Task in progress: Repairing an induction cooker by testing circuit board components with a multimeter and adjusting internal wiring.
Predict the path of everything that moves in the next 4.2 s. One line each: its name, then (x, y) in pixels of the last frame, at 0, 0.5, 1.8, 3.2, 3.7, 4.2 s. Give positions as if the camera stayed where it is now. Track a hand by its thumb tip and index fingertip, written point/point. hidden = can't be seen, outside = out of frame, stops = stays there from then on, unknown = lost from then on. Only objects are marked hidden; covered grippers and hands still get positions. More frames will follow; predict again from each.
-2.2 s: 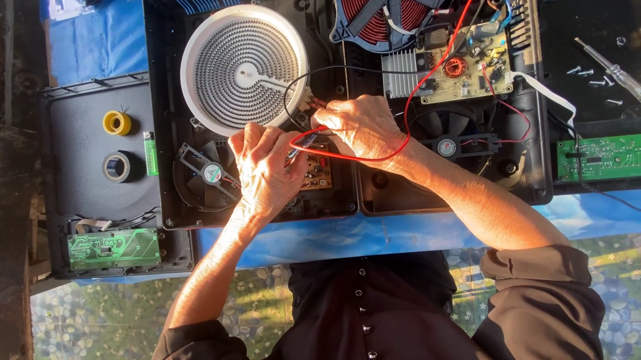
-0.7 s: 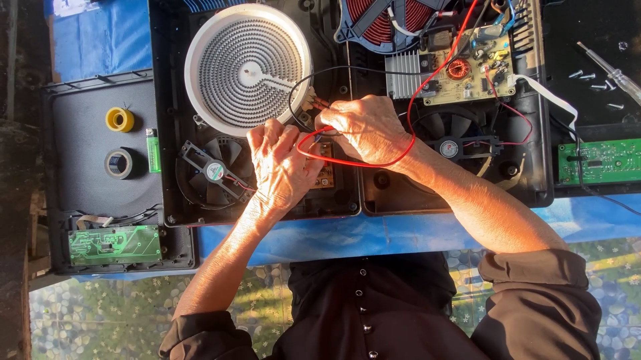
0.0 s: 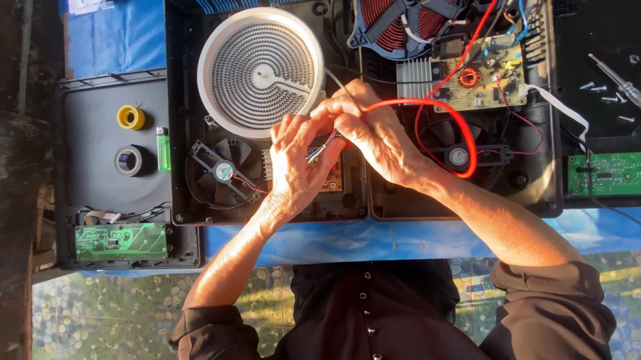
red multimeter test lead: (346, 120) (359, 140) (310, 122) (317, 126) (324, 128) (325, 130)
black multimeter test lead: (359, 108) (373, 102) (354, 112) (356, 116) stops
left hand: (342, 136)/(336, 117) (370, 152)/(363, 143) (320, 133)/(316, 125) (322, 134)/(323, 130) (330, 137)/(328, 135) (331, 140)/(329, 138)
right hand: (337, 115)/(329, 117) (346, 108)/(315, 117) (341, 127)/(338, 125) stops

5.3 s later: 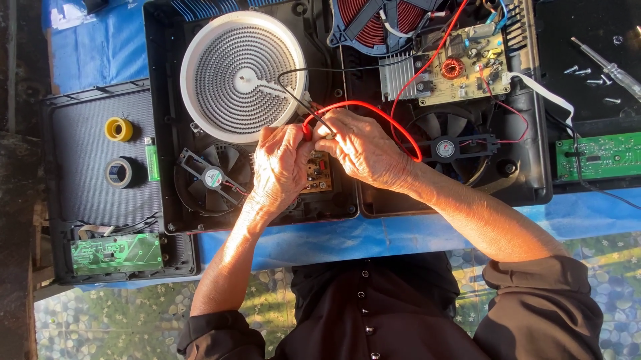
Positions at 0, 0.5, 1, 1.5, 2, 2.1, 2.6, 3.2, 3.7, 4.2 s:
red multimeter test lead: (307, 130) (306, 129) (287, 132) (323, 123) (283, 116) (280, 117) (291, 121) (288, 118) (286, 127) (292, 137)
black multimeter test lead: (330, 130) (325, 133) (337, 102) (304, 122) (323, 140) (320, 143) (300, 142) (306, 136) (318, 125) (321, 131)
thin multicolored wire bundle with connector: hidden hidden (316, 142) (308, 151) (301, 159) (300, 159) (300, 157) (301, 157) (297, 159) hidden
left hand: (317, 140)/(311, 143) (315, 140)/(309, 146) (303, 139)/(302, 138) (324, 140)/(314, 132) (284, 134)/(279, 138) (281, 134)/(278, 138) (289, 139)/(283, 144) (294, 133)/(288, 136) (295, 139)/(292, 138) (301, 144)/(296, 145)
right hand: (318, 136)/(317, 134) (312, 145)/(329, 139) (342, 123)/(341, 126) (313, 134)/(316, 122) (320, 143)/(316, 140) (322, 141)/(316, 139) (324, 129)/(320, 135) (317, 136)/(318, 135) (307, 144)/(305, 137) (308, 141)/(309, 146)

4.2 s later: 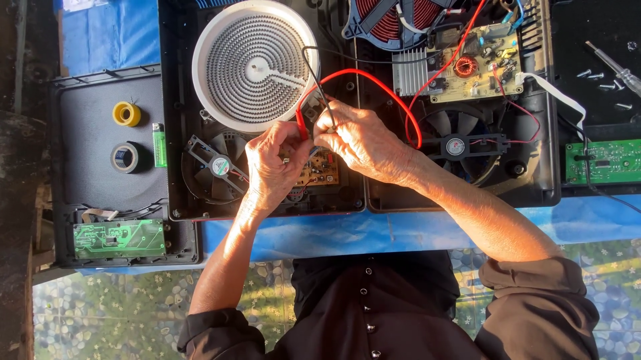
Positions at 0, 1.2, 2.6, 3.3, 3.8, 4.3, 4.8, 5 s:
black multimeter test lead: (333, 123) (343, 113) (336, 124) (339, 124) (337, 122) (336, 121) (336, 122) (345, 121)

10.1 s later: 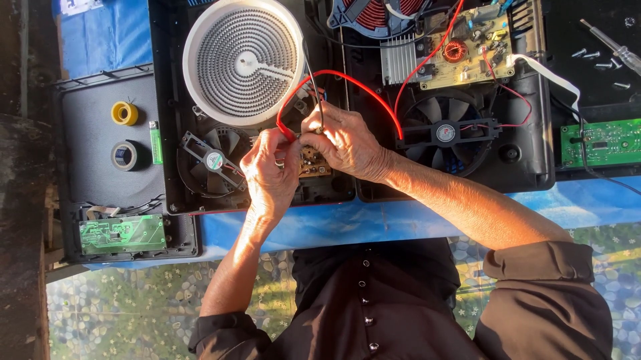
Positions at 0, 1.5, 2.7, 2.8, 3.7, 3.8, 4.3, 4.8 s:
red multimeter test lead: (286, 132) (291, 133) (288, 137) (289, 138) (318, 111) (321, 105) (311, 108) (317, 109)
black multimeter test lead: (322, 122) (317, 129) (327, 132) (331, 132) (344, 102) (347, 98) (338, 99) (335, 105)
left hand: (297, 136)/(295, 134) (296, 141)/(296, 141) (302, 140)/(297, 137) (302, 140)/(297, 137) (319, 129)/(319, 122) (322, 119)/(320, 115) (322, 119)/(316, 116) (328, 122)/(319, 121)
right hand: (300, 136)/(303, 137) (298, 145)/(307, 142) (306, 143)/(311, 141) (306, 142)/(312, 142) (317, 114)/(319, 106) (318, 112)/(322, 100) (316, 112)/(318, 101) (313, 115)/(320, 106)

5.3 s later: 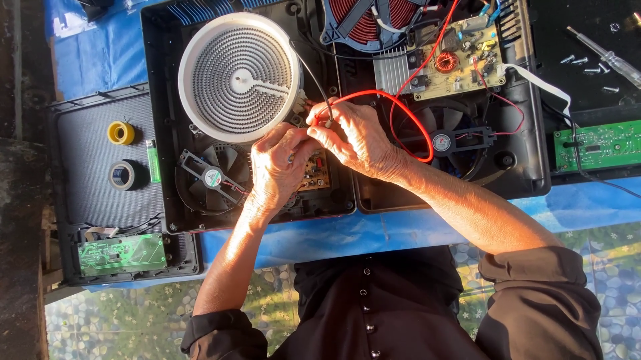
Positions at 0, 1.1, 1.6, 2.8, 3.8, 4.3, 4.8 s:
red multimeter test lead: (317, 119) (316, 118) (317, 121) (325, 108) stops
thin multicolored wire bundle with connector: hidden hidden (290, 159) (301, 160) stops
left hand: (322, 137)/(315, 136) (319, 140)/(314, 141) (315, 133)/(311, 131) (325, 124)/(318, 123) (316, 128)/(311, 126) stops
right hand: (310, 127)/(316, 122) (307, 128)/(311, 127) (308, 131)/(310, 118) (314, 121)/(316, 109) stops

